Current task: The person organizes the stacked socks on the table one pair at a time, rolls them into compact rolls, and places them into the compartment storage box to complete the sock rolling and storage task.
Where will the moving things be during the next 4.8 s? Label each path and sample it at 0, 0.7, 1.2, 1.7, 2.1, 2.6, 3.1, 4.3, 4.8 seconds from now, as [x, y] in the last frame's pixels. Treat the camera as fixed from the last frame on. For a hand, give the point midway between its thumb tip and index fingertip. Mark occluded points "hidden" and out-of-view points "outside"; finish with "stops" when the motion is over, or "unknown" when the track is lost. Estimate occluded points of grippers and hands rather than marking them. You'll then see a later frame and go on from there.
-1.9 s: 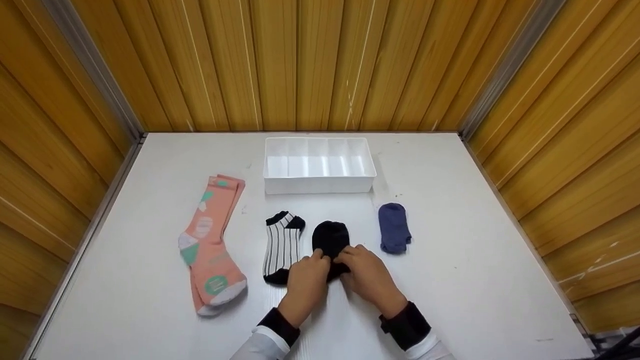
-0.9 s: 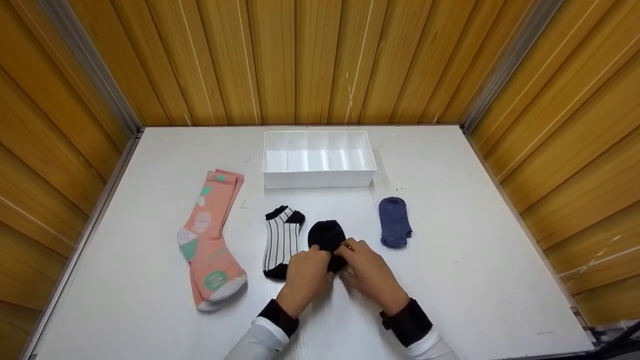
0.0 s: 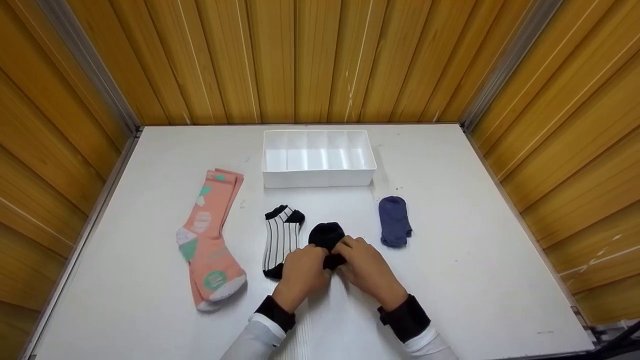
left hand: [331, 271] [327, 267] [329, 264] [327, 262] [330, 258] [329, 258] [331, 255] [331, 252] [333, 258]

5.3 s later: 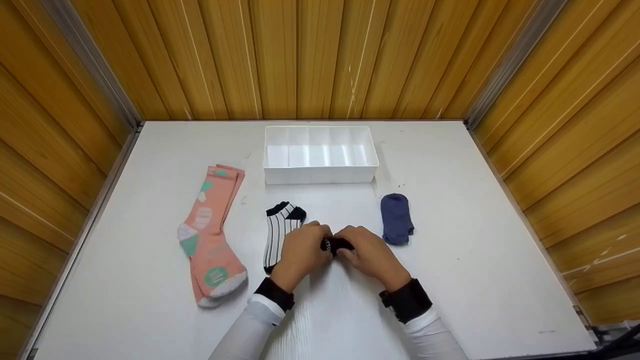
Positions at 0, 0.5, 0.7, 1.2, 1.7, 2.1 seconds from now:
black pair of socks: [336, 245] [331, 245] [330, 246] [326, 247] [329, 237] [324, 174]
left hand: [336, 249] [333, 247] [331, 239] [267, 161] stops
right hand: [342, 249] [336, 250] [337, 249] [337, 251] [341, 242] [337, 184]

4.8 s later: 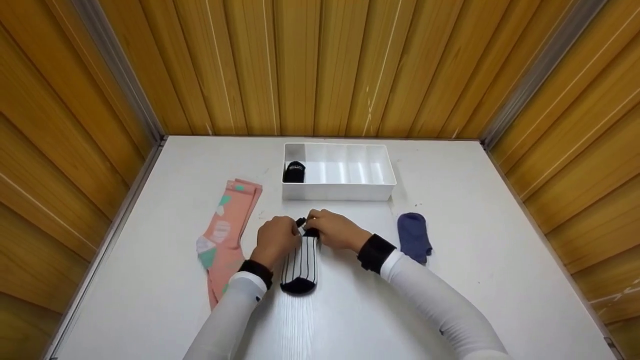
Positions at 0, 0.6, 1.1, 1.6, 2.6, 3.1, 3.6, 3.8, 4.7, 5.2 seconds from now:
black-and-white striped pair of socks: [301, 258] [318, 260] [316, 237] [322, 239] [323, 241] [328, 241] [347, 245] stops
pink patterned pair of socks: [224, 246] [224, 246] [224, 246] [224, 246] [236, 253] stops
left hand: [302, 240] [322, 247] [343, 252] [348, 276] [267, 296] [332, 275] [346, 280] [345, 275] [348, 279] [345, 270]
right hand: [315, 235] [340, 241] [357, 267] [357, 247] [356, 251] [357, 259] [359, 279] [359, 280] [355, 278] [354, 273]

